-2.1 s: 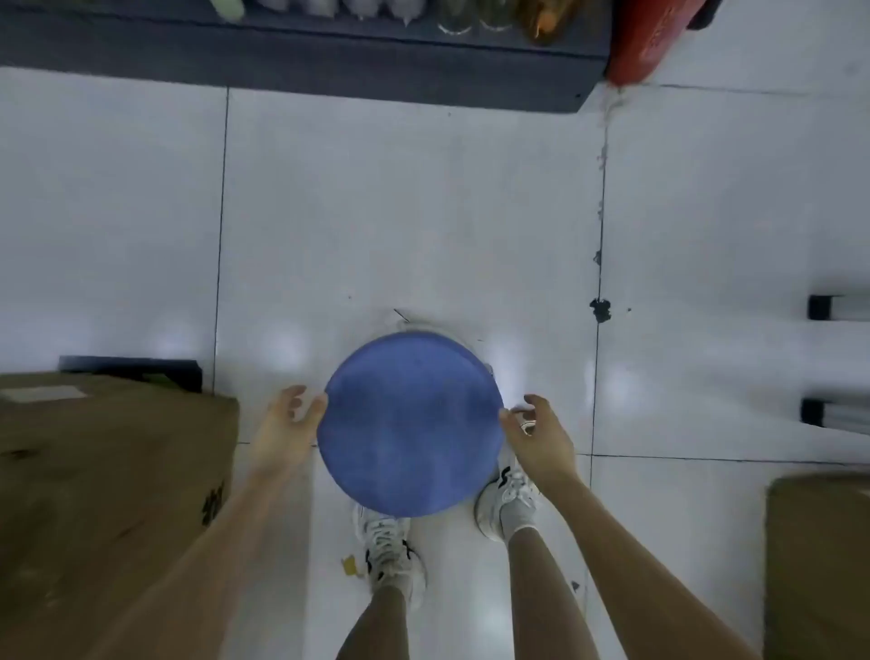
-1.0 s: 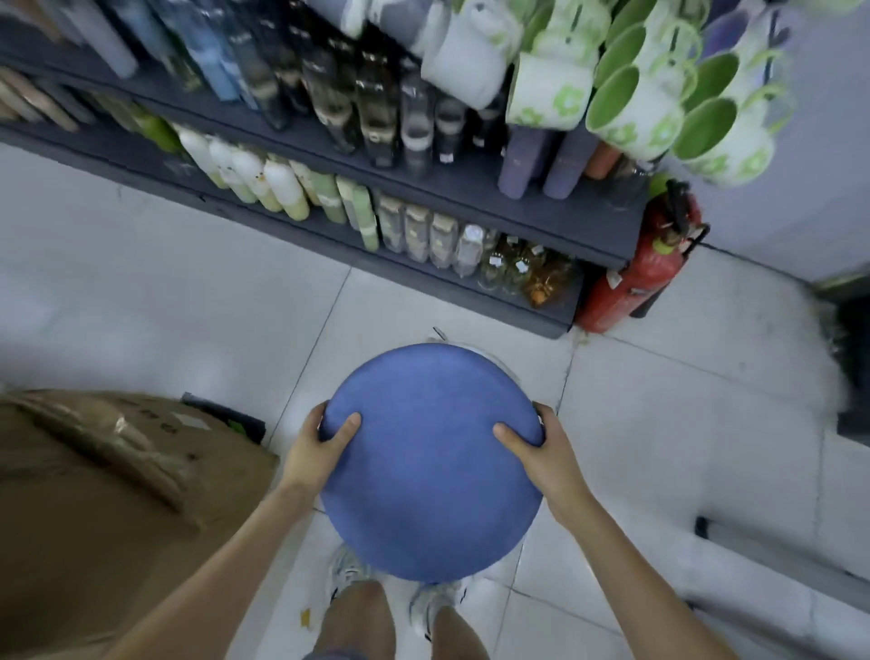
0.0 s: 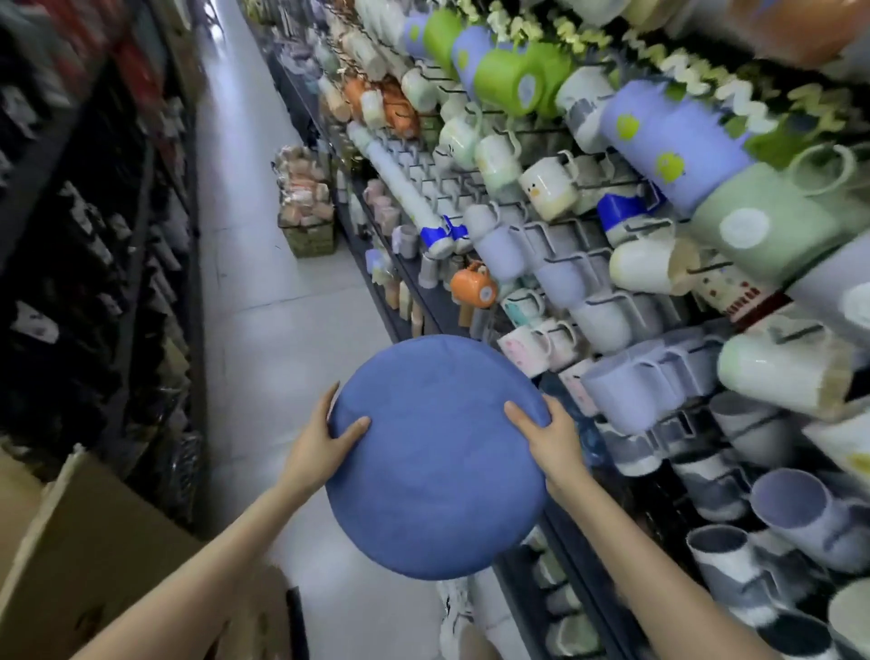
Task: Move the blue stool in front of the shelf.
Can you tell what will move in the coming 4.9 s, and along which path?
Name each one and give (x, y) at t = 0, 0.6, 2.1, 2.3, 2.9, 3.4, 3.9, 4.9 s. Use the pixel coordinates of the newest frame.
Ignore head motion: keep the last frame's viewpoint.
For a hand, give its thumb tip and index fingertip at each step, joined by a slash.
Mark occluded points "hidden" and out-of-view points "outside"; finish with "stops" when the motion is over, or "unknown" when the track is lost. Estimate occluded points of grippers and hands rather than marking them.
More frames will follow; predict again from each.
round blue stool: (438, 456) (293, 231) (216, 55) (220, 47) (219, 26) (232, 19) (258, 35) (260, 95)
left hand: (372, 412)/(340, 379) (240, 207)/(214, 210) (200, 52)/(193, 53) (208, 46)/(204, 47) (211, 28)/(209, 27) (236, 27)/(240, 27) (263, 43)/(268, 48) (270, 104)/(268, 105)
right hand: (503, 402)/(512, 395) (326, 199)/(329, 202) (244, 57)/(246, 59) (247, 50)/(250, 53) (244, 32)/(248, 36) (258, 37)/(261, 41) (278, 55)/(284, 62) (272, 110)/(269, 116)

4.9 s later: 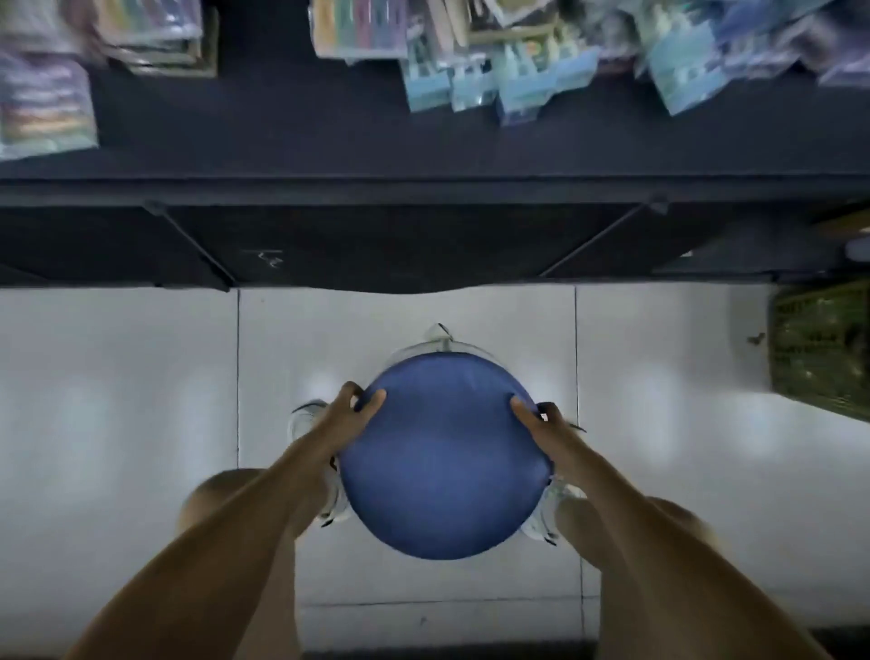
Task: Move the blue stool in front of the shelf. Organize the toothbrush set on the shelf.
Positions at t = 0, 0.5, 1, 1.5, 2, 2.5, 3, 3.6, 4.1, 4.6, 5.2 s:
round blue stool: (444, 456) (439, 493) (457, 449) hidden hidden hidden hidden hidden hidden hidden hidden
pastel toothbrush multipack: (359, 24) (359, 24) (359, 24) (359, 24) (359, 24) outside (216, 92) (247, 140) (207, 207) stops
pastel toothbrush multipack: hidden hidden outside outside outside outside outside (291, 40) (270, 116) (241, 122) (244, 126)
pastel toothbrush multipack: (150, 16) (150, 16) (150, 16) (150, 16) (150, 16) (150, 16) (150, 16) (150, 16) (150, 16) outside (152, 12)
left hand: (382, 390)/(367, 404) (396, 456)/(377, 456) (439, 254)/(436, 239) (435, 156)/(432, 117) (383, 102)/(382, 99) (314, 12)/(303, 46) (198, 101)/(204, 108) (244, 137)/(269, 164) (120, 72)/(146, 100) outside (183, 70)/outside
right hand: (513, 394)/(523, 411) (483, 455)/(499, 468) (547, 219)/(562, 210) (562, 170)/(573, 148) (572, 165)/(574, 144) (390, 49)/(398, 22) (321, 38)/outside (294, 105)/(328, 50) (249, 156)/(273, 96) (269, 120)/(265, 66) (291, 61)/(289, 27)

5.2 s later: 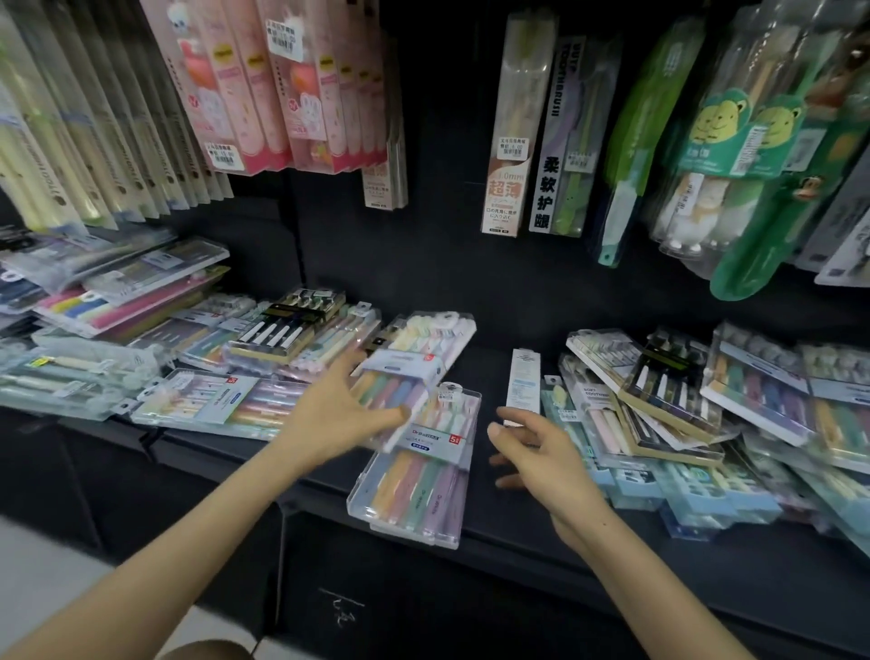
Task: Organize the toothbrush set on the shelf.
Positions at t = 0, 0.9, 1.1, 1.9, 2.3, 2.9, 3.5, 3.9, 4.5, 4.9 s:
pastel toothbrush multipack: (401, 528) (423, 526) (457, 484) (452, 430) stops
pastel toothbrush multipack: (424, 460) (429, 505) (457, 470) (452, 419) stops
pastel toothbrush multipack: (408, 374) (440, 436) (461, 407) (465, 367) (464, 364) (457, 408) stops
black and gold toothbrush multipack: (288, 325) (288, 325) (288, 325) (288, 325) (294, 322) (392, 350) (406, 343) (397, 349) stops
pastel toothbrush multipack: (759, 382) (759, 382) (759, 382) (759, 382) (759, 382) (759, 382) (760, 373) (775, 376) (842, 412) (671, 403)
black and gold toothbrush multipack: (670, 382) (670, 382) (670, 382) (670, 382) (670, 382) (670, 382) (670, 382) (670, 382) (664, 384) (454, 367)
left hand: (411, 410)/(378, 348) (417, 452)/(417, 425) (445, 429)/(450, 407) (330, 369)/(318, 358) (308, 343)/(276, 320) (398, 384)/(371, 358) (432, 372)/(409, 361) (594, 388)/(567, 369) (647, 385)/(622, 372) (416, 385)/(403, 370)
right hand: (489, 425)/(492, 405) (470, 434)/(454, 413) (484, 412)/(466, 390) (447, 410)/(478, 359) (449, 413)/(464, 371) (601, 413)/(625, 393) (696, 387)/(760, 375) (698, 383)/(759, 385) (738, 441)/(769, 413) (590, 434)/(604, 397)

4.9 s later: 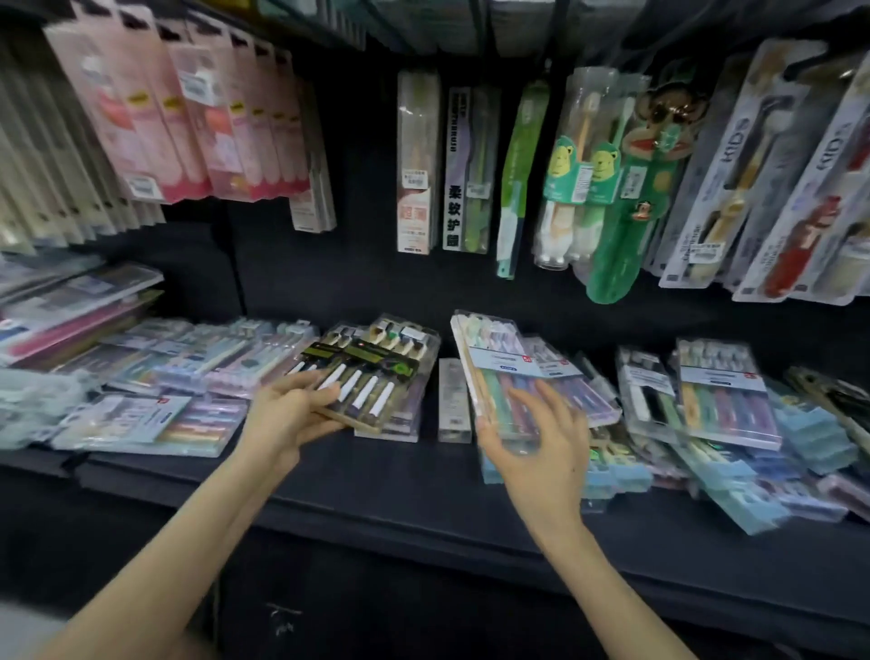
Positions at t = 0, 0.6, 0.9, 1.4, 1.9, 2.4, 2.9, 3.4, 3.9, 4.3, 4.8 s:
pastel toothbrush multipack: (498, 377) (394, 357) (391, 397) stops
black and gold toothbrush multipack: (377, 373) (317, 346) (319, 348) (319, 347) (314, 342) (318, 359) stops
pastel toothbrush multipack: (571, 382) (571, 382) (571, 382) (546, 373) (418, 345) (404, 351) (407, 352) (398, 350) stops
light blue toothbrush box with white back: (454, 399) (454, 399) (454, 399) (454, 399) (450, 396) (446, 393) (449, 402) (450, 436) (460, 442) (456, 457) (473, 488)
left hand: (339, 391)/(329, 379) (290, 357)/(282, 351) (290, 357)/(278, 353) (302, 370)/(280, 352) (325, 383)/(315, 380) (371, 382)/(367, 363) (403, 371)/(391, 360) (417, 380)/(398, 359) (423, 375)/(412, 359) (427, 414)/(420, 402) (431, 441)/(426, 429)
right hand: (481, 420)/(500, 389) (351, 399)/(391, 387) (455, 373)/(483, 365) (536, 403)/(567, 371) (390, 362)/(427, 347) (445, 381)/(461, 375) (426, 451)/(454, 431) (438, 505)/(462, 469) (490, 462)/(512, 434) (453, 494)/(476, 461) (488, 536)/(491, 492)

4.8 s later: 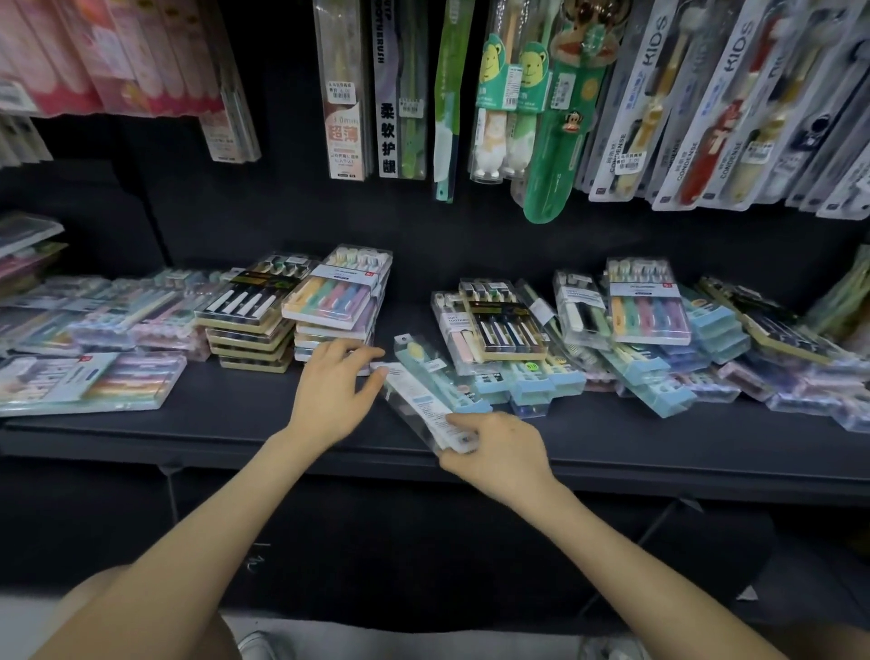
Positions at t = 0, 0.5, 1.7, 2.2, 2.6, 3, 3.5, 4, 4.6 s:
light blue toothbrush box with white back: (426, 407) (629, 305) (608, 301) stops
black and gold toothbrush multipack: (502, 318) (502, 318) (479, 330) (333, 275) (234, 277) (256, 284) stops
light blue toothbrush box: (440, 374) (440, 374) (440, 374) (440, 374) (440, 374) (412, 380) (427, 387) (447, 367) (449, 361)
pink and black toothbrush twin pack: (457, 332) (457, 332) (457, 332) (457, 332) (457, 332) (457, 332) (454, 326) (503, 331) (617, 321)
left hand: (382, 366)/(376, 359) (466, 342)/(446, 327) (468, 344)/(466, 352) (285, 302)/(288, 285) (200, 290)/(195, 285) (220, 283)/(202, 289) (437, 415)/(416, 380) (468, 409)/(438, 357) (471, 383)/(440, 355)
right hand: (441, 444)/(443, 408) (695, 319)/(679, 346) (505, 355)/(491, 325) (437, 327)/(431, 306) (431, 397)/(448, 387) (419, 421)/(436, 393) (436, 382)/(469, 359) (514, 352)/(537, 325) (620, 353)/(649, 328)

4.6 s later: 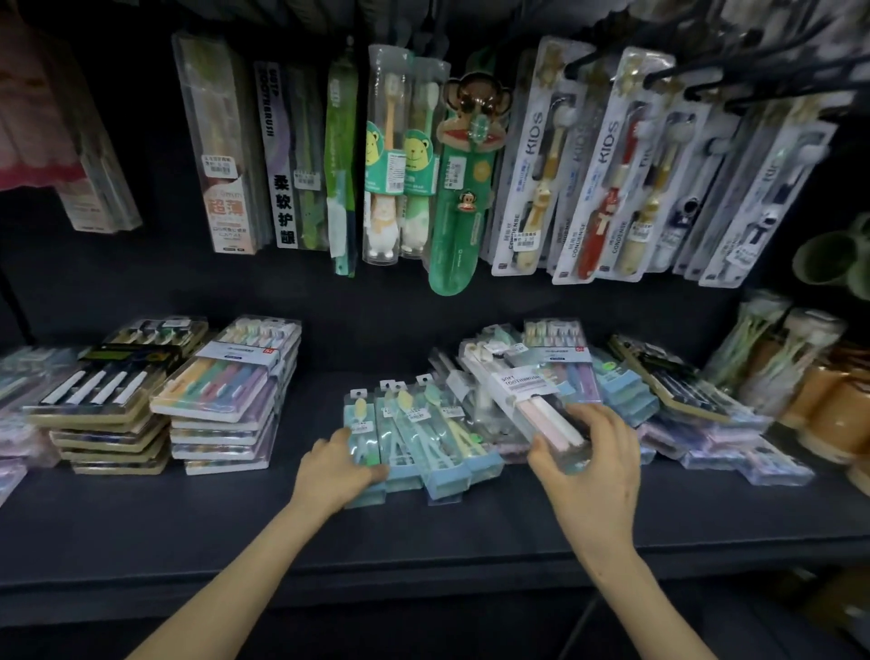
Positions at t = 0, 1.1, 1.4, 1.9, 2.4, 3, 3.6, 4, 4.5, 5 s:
light blue toothbrush box: (363, 442) (338, 436) (325, 428) (312, 417) (307, 422) (331, 432) (335, 461) (335, 461) hidden hidden
pink and black toothbrush twin pack: (526, 400) (527, 362) stops
light blue toothbrush box: (426, 440) (401, 420) (373, 412) (340, 424) (339, 431) (368, 419) stops
light blue toothbrush box: (394, 442) (394, 442) (391, 433) (385, 417) (379, 421) (352, 399) (334, 404) (334, 402) (331, 400) (304, 396)
light blue toothbrush box: (458, 430) (458, 430) (458, 430) (458, 430) (458, 430) (458, 430) (443, 421) (442, 418) (410, 416) (374, 454)
left hand: (387, 466)/(354, 433) (357, 481)/(324, 432) (335, 467)/(307, 422) (346, 471)/(337, 431) (337, 487)/(332, 446) (357, 469)/(326, 402) (350, 445)/(342, 406) (361, 443)/(341, 401) (360, 444)/(337, 399) (335, 430)/(314, 403)
right hand: (531, 434)/(558, 405) (406, 491)/(430, 449) (357, 477)/(385, 442) (371, 469)/(392, 455) (378, 463)/(397, 426) (354, 416)/(379, 391) (452, 494)/(477, 464) (438, 477)/(459, 448) (407, 495)/(427, 457) (378, 434)/(393, 445)

